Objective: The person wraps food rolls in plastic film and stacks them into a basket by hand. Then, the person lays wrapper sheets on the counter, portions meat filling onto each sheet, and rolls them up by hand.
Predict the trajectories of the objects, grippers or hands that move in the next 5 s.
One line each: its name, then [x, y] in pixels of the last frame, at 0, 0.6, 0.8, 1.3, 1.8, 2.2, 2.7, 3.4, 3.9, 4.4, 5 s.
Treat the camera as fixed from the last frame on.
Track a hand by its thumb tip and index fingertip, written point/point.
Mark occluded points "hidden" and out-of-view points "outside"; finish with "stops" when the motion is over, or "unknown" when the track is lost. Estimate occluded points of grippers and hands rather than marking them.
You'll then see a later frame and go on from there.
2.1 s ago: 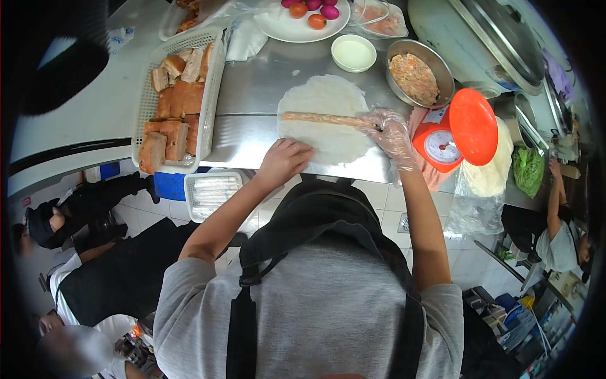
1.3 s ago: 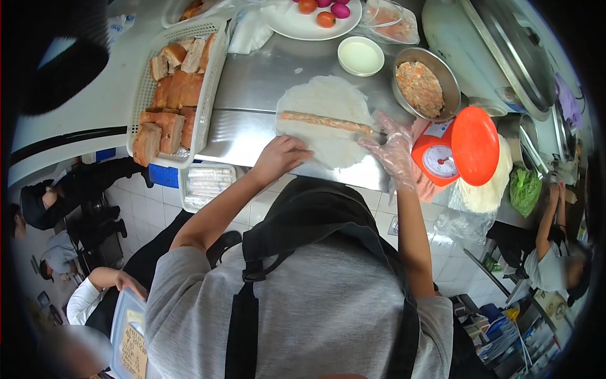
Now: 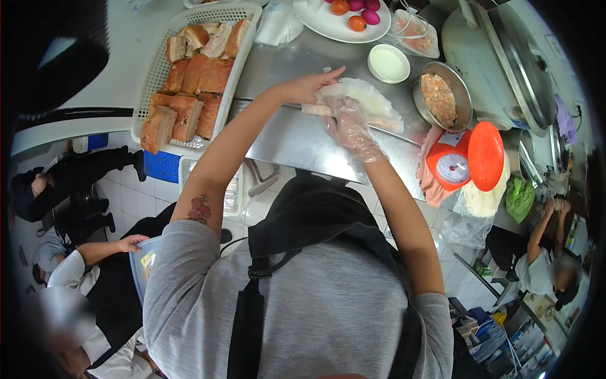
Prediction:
left hand: [317, 104]/[346, 67] [329, 102]/[343, 70] [329, 109]/[347, 71] [329, 99]/[345, 72] [337, 105]/[345, 92] [343, 101]/[351, 92] [342, 103]/[349, 91] [322, 129]/[329, 111] [316, 107]/[318, 100] [341, 125]/[352, 121] [349, 116]/[355, 105]
right hand: [327, 118]/[330, 100] [335, 124]/[334, 108] [350, 130]/[352, 119] [357, 134]/[358, 117] [320, 133]/[315, 112] [351, 137]/[352, 122] [369, 139]/[372, 127] [352, 133]/[355, 123] [389, 133]/[397, 130] [361, 124]/[362, 117] [357, 115]/[356, 109]

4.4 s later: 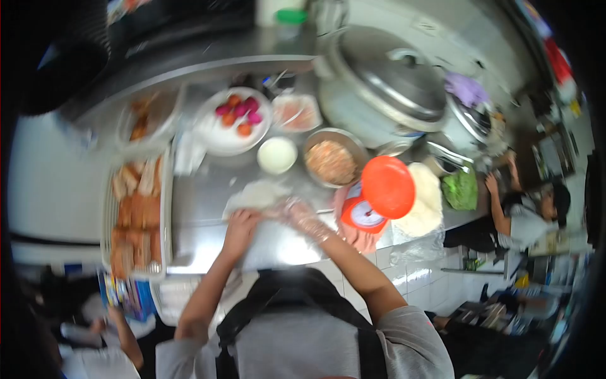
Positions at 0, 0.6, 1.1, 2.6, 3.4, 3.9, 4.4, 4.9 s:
left hand: [255, 225]/[262, 218] [259, 215]/[260, 204] [257, 213]/[261, 200] [252, 215]/[257, 191] [247, 207]/[252, 187] [252, 214]/[255, 200] stops
right hand: [271, 217]/[272, 210] [269, 209]/[266, 205] [294, 214]/[292, 211] [271, 216]/[270, 209] [259, 213]/[261, 209] [262, 214]/[264, 210] [289, 220]/[288, 209] [296, 222]/[296, 212]

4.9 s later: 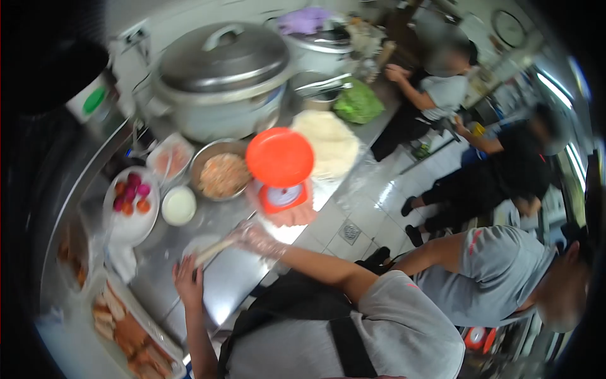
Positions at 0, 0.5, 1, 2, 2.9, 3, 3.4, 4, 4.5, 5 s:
spring roll wrapper with meat filling: [212, 249] [204, 255] stops
right hand: [235, 245]/[227, 238] [185, 244]/[174, 215] [191, 245]/[173, 221] [235, 258]/[200, 254] [236, 259]/[203, 247] [248, 254]/[215, 243] [213, 270]/[180, 259] [209, 273]/[176, 269] [244, 250]/[211, 236] [246, 253]/[214, 238]

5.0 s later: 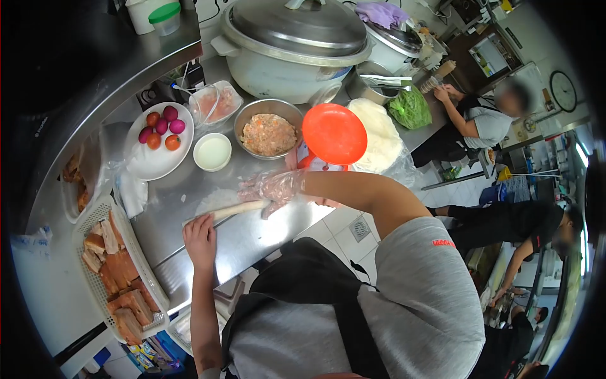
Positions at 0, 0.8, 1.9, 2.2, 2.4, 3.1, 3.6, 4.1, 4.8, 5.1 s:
spring roll wrapper with meat filling: [227, 209] [230, 208] [232, 204] [220, 208] [222, 208] [227, 202] [223, 202] [215, 202] [213, 195] [214, 193]
left hand: [211, 227]/[211, 216] [217, 222]/[211, 212] [215, 214]/[211, 211] [212, 214]/[209, 209] [218, 216]/[216, 201] [214, 210]/[211, 193] [212, 207]/[213, 191] [212, 210]/[201, 188] [214, 202]/[205, 180] [211, 194]/[205, 178]
right hand: [269, 218]/[240, 195] [258, 217]/[241, 198] [256, 209]/[252, 193] [228, 210]/[221, 206] [232, 209]/[225, 207] [240, 201]/[239, 193] [234, 208]/[225, 192] [227, 199]/[222, 191] [220, 189]/[222, 184] [221, 195]/[213, 188]

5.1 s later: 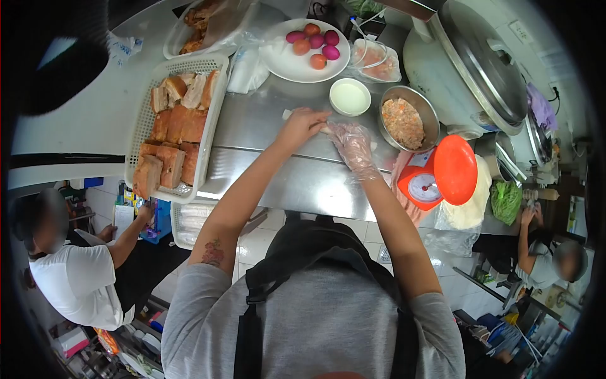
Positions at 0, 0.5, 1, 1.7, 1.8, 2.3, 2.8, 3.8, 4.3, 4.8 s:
spring roll wrapper with meat filling: [328, 130] [342, 137] [388, 151] [395, 148] [403, 149] [404, 149] [394, 147] [383, 158] [383, 176] [388, 184]
left hand: [323, 129]/[329, 112] [331, 139]/[337, 117] [392, 157]/[404, 141] [400, 135]/[388, 146] [406, 137]/[390, 147] [410, 142]/[391, 149] [416, 151]/[400, 159] [399, 162]/[389, 165] [399, 185]/[393, 182] [402, 191]/[401, 190]
right hand: [331, 136]/[330, 125] [356, 150]/[357, 144] [389, 164]/[392, 153] [396, 180]/[419, 156] [403, 183]/[423, 159] [412, 186]/[424, 163] [404, 193]/[428, 161] [403, 191]/[402, 165] [409, 195]/[394, 180] [403, 201]/[398, 184]

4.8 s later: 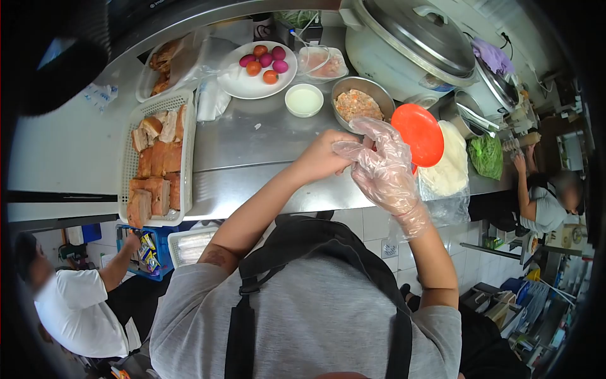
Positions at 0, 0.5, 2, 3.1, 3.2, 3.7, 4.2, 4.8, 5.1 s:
spring roll wrapper with meat filling: [341, 154] [336, 151] [307, 161] [323, 153] [320, 158] [331, 155] hidden hidden hidden
left hand: [358, 159]/[358, 160] [346, 155]/[347, 153] [286, 129]/[283, 134] [334, 158]/[328, 157] [331, 157]/[323, 159] [339, 156]/[335, 155] [357, 150]/[355, 150] [356, 144]/[340, 147] [336, 163]/[320, 156]
right hand: [359, 166]/[343, 148] [353, 170]/[348, 154] [328, 184]/[325, 178] [331, 160]/[333, 148] [332, 163]/[335, 149] [342, 156]/[348, 155] [350, 159]/[353, 145] [346, 163]/[349, 141] [322, 178]/[325, 157]

